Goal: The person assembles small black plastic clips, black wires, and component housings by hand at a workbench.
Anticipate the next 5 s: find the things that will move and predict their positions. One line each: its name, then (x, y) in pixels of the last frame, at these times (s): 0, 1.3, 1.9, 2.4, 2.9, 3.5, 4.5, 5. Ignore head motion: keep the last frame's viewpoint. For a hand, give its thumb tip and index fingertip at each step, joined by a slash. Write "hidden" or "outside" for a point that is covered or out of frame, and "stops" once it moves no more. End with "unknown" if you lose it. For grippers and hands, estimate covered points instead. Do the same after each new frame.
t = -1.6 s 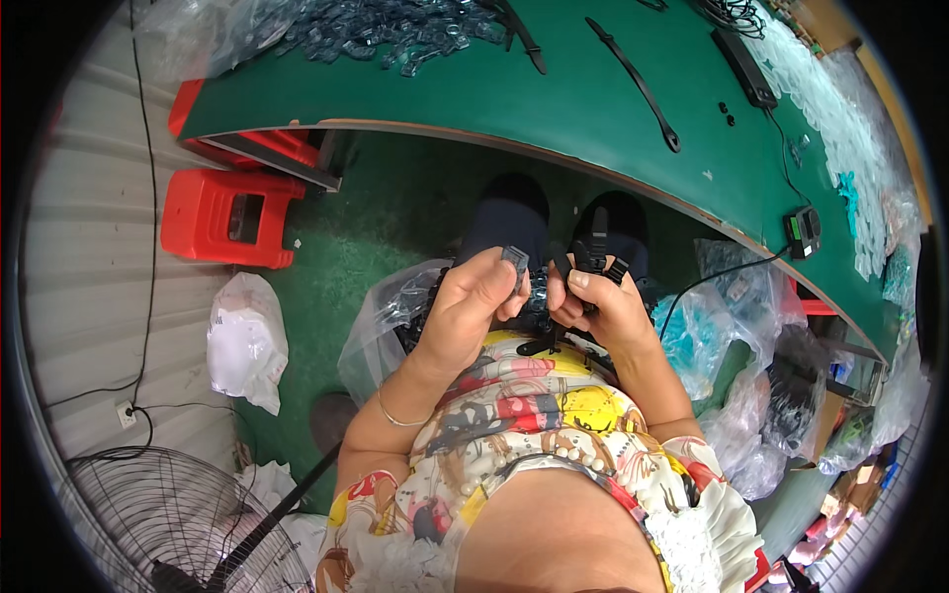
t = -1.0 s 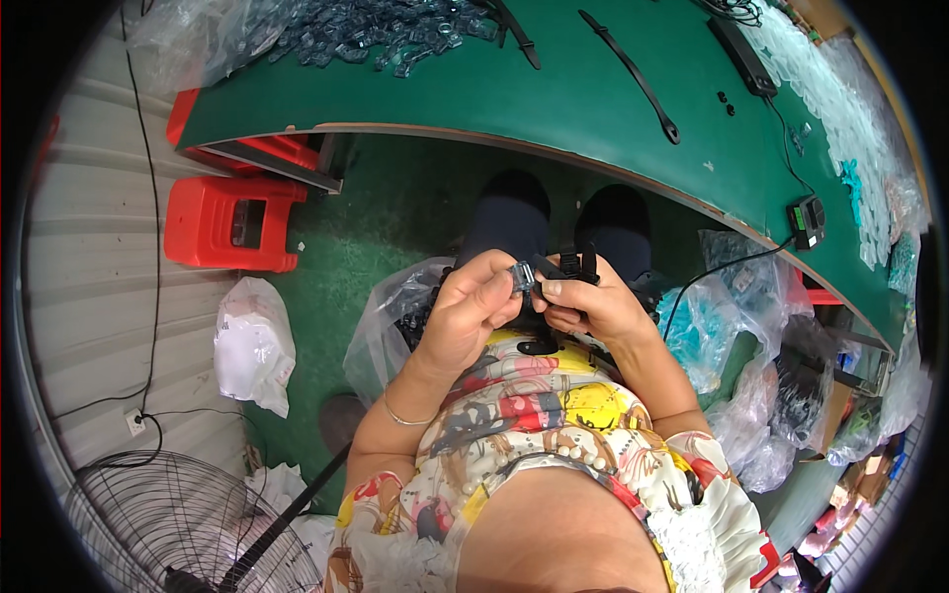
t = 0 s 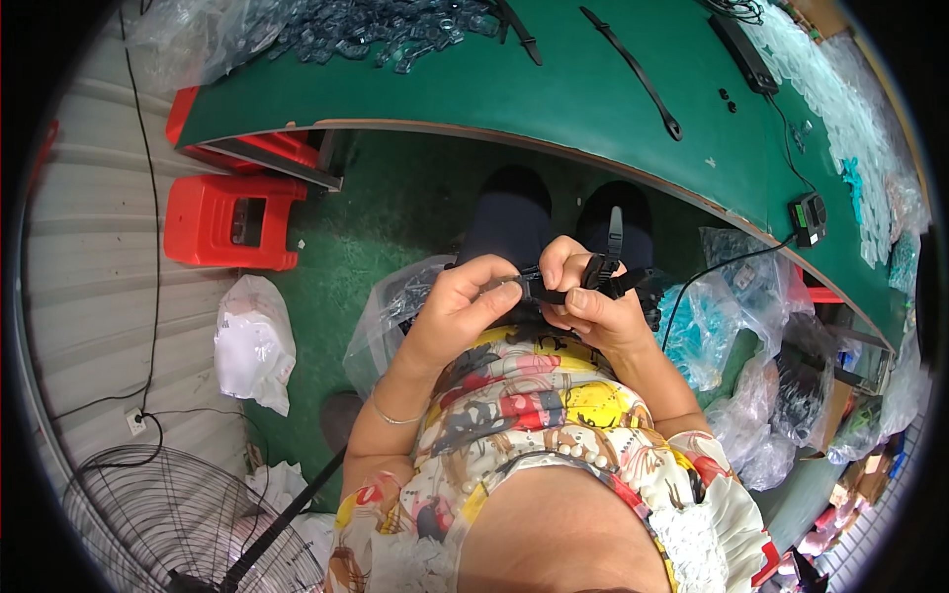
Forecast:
bunch of black ribbed straps: (593, 277) (579, 287) (584, 270) (570, 288) (582, 304) (596, 284) (636, 272) (615, 243)
translucent gray-blue plastic buckle: (525, 285) (521, 298) (531, 302) (518, 305) (522, 328) (541, 306) hidden hidden
left hand: (514, 287)/(519, 284) (510, 291)/(512, 286) (515, 304)/(518, 291) (532, 314)/(524, 300) (515, 319)/(521, 338) (526, 308)/(538, 319) (427, 168)/(419, 157) (424, 72)/(409, 69)
right hand: (579, 293)/(555, 279) (536, 305)/(531, 283) (557, 258)/(548, 260) (536, 299)/(545, 305) (579, 318)/(580, 331) (548, 321)/(546, 288) (616, 284)/(604, 278) (576, 248)/(568, 240)

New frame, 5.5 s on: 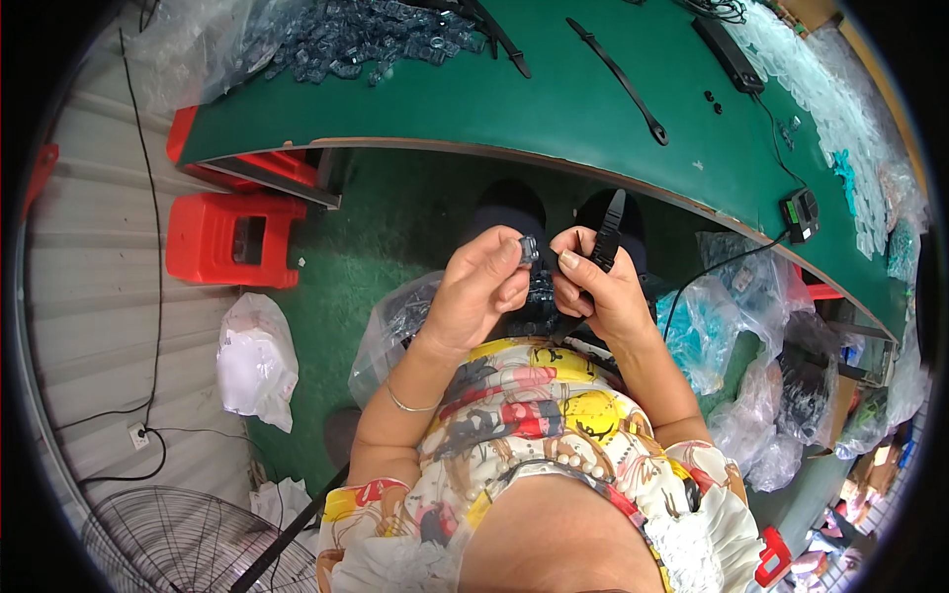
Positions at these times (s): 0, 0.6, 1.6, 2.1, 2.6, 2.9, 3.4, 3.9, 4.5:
bunch of black ribbed straps: (602, 255) (584, 264) (575, 271) (573, 271) (571, 288) (561, 274) (557, 290) (553, 306) (557, 300)
translucent gray-blue plastic buckle: (526, 251) (520, 278) (507, 287) (513, 292) (509, 293) (509, 292) (490, 318) stops
left hand: (509, 241)/(528, 250) (495, 265)/(521, 275) (484, 275)/(510, 292) (496, 282)/(516, 295) (505, 292)/(508, 293) (503, 299)/(508, 287) (488, 300)/(495, 303) (504, 308)/(511, 313) (510, 328)/(506, 322)
right hand: (566, 254)/(558, 255) (546, 274)/(545, 282) (539, 280)/(536, 289) (534, 281)/(533, 289) (541, 295)/(541, 295) (541, 270)/(529, 277) (514, 318)/(518, 294) (506, 332)/(515, 306) (520, 305)/(526, 316)

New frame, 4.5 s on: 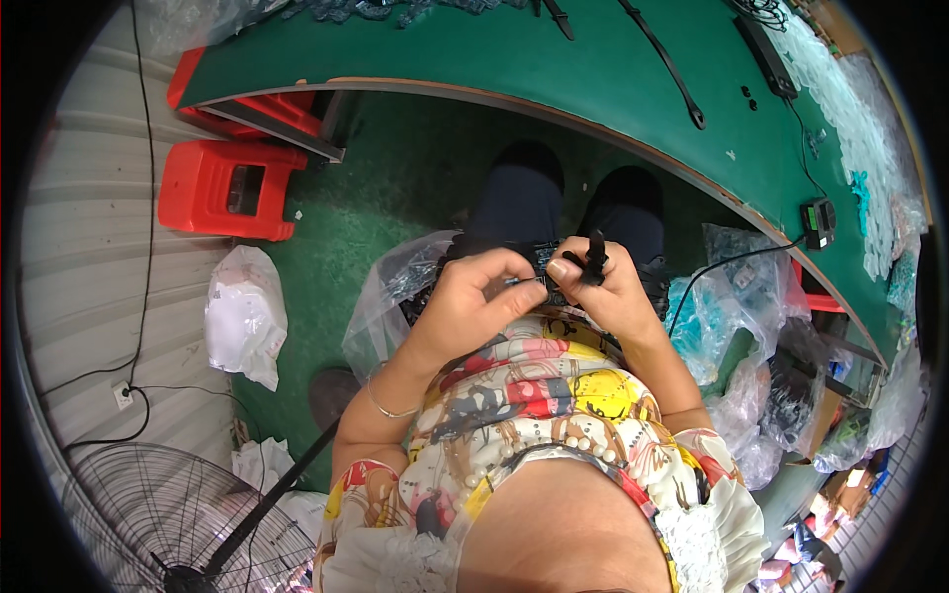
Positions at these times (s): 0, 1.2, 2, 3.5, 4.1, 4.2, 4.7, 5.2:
bunch of black ribbed straps: (587, 267) (585, 264) (596, 264) (599, 264) (595, 252) (602, 249) (595, 245) (592, 251)
translucent gray-blue plastic buckle: (522, 283) (520, 275) (496, 258) (508, 251) (520, 242) (514, 233) (529, 253) (535, 273)
left hand: (536, 292)/(531, 285) (508, 243)/(533, 279) (486, 264)/(480, 232) (487, 250)/(491, 234) (547, 257)/(544, 244) (537, 241)/(536, 239) (517, 254)/(528, 269) (521, 268)/(534, 288)
right hand: (547, 268)/(551, 281) (543, 286)/(546, 256) (548, 286)/(554, 257) (547, 278)/(549, 246) (556, 266)/(547, 256) (561, 253)/(552, 256) (554, 251)/(546, 264) (552, 259)/(544, 273)

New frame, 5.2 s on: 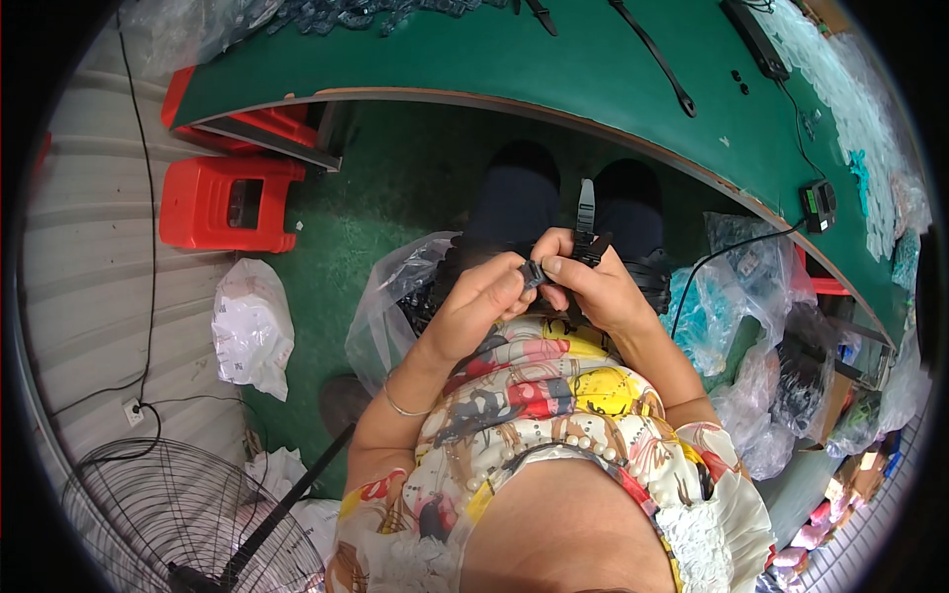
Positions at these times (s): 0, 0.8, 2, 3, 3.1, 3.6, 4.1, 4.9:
bunch of black ribbed straps: (586, 249) (572, 260) (587, 264) (569, 287) (574, 288) (591, 265) (622, 263) (674, 262)
translucent gray-blue plastic buckle: (529, 274) (511, 276) (492, 275) (520, 287) (520, 284) (535, 286) (548, 268) (578, 267)
left hand: (514, 271)/(529, 290) (504, 277)/(514, 260) (511, 283)/(497, 255) (519, 281)/(525, 298) (516, 276)/(526, 296) (517, 280)/(532, 296) (546, 277)/(555, 281) (522, 285)/(532, 270)
right hand: (545, 260)/(538, 274) (546, 267)/(540, 270) (568, 254)/(561, 264) (525, 310)/(520, 274) (530, 304)/(525, 271) (545, 300)/(543, 266) (567, 283)/(568, 254) (629, 279)/(636, 251)

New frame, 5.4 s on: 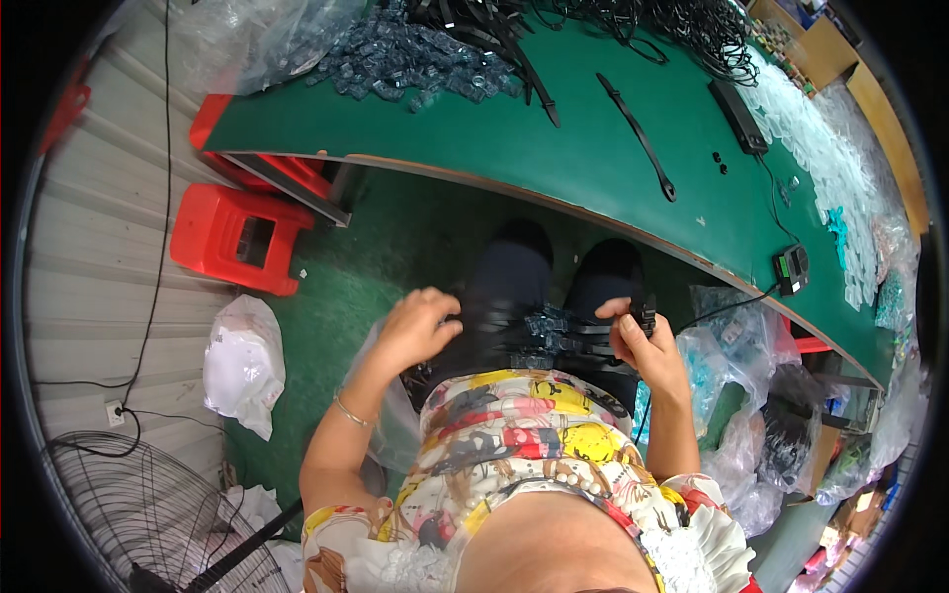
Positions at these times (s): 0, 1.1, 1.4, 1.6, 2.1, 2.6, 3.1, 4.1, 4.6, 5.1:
bunch of black ribbed straps: (645, 319) (592, 298) (585, 311) (588, 319) (579, 333) (581, 332) (569, 333) (560, 345) (577, 330) (574, 354)
translucent gray-blue plastic buckle: hidden (533, 276) (540, 308) (538, 311) (523, 312) (545, 322) (534, 330) (520, 350) (510, 327) (530, 362)
left hand: (454, 322)/(454, 306) (513, 255)/(536, 264) (524, 290)/(544, 312) (515, 292)/(539, 309) (501, 294)/(525, 310) (529, 313)/(538, 317) (532, 327)/(538, 318) (514, 346)/(511, 350) (524, 340)/(513, 321) (532, 367)/(534, 372)
right hand: (621, 317)/(604, 314) (575, 296)/(559, 290) (571, 302)/(553, 297) (568, 310)/(556, 302) (550, 330)/(554, 310) (552, 331)/(558, 314) (586, 326)/(572, 336) (530, 362)/(531, 337) (559, 323)/(552, 318) (548, 358)/(554, 377)

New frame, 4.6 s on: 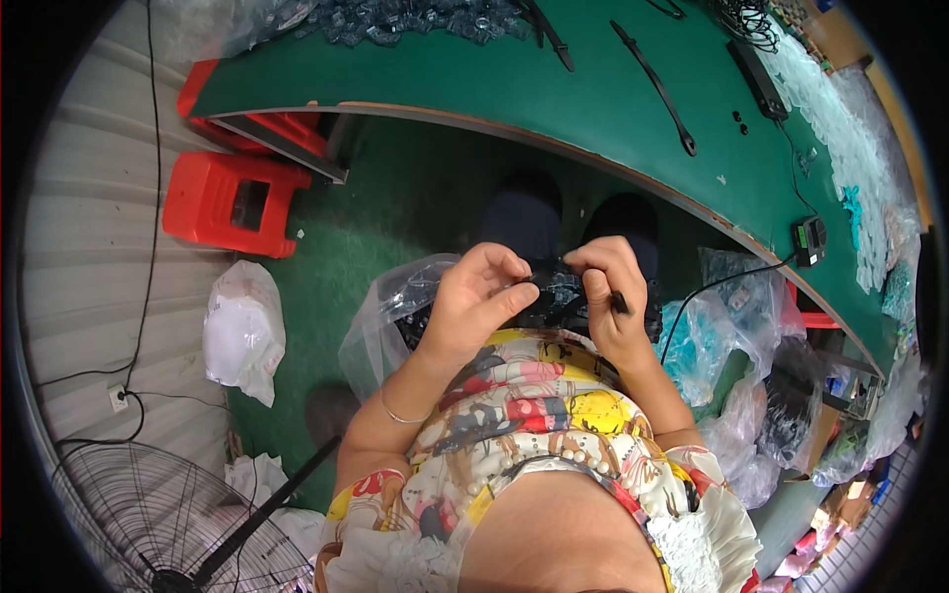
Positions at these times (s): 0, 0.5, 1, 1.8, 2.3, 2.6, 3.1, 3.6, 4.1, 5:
bunch of black ribbed straps: (593, 286) (589, 312) (576, 308) (600, 284) (563, 287) (565, 293) (564, 285) (556, 290) stops
translucent gray-blue plastic buckle: (519, 282) (541, 320) (538, 301) (542, 276) (538, 263) (540, 266) (542, 274) (533, 277) (537, 278) (538, 284)
left hand: (534, 297)/(522, 275) (543, 326)/(545, 331) (549, 308)/(550, 322) (525, 277)/(537, 274) (539, 280)/(540, 260) (549, 281)/(549, 263) (517, 258)/(534, 286) (512, 258)/(525, 292) (511, 261)/(534, 288) (514, 260)/(533, 295)
right hand: (573, 278)/(565, 272) (561, 317)/(567, 337) (547, 330)/(551, 298) (568, 295)/(569, 270) (550, 287)/(550, 262) (570, 293)/(565, 291) (582, 274)/(568, 286) unknown

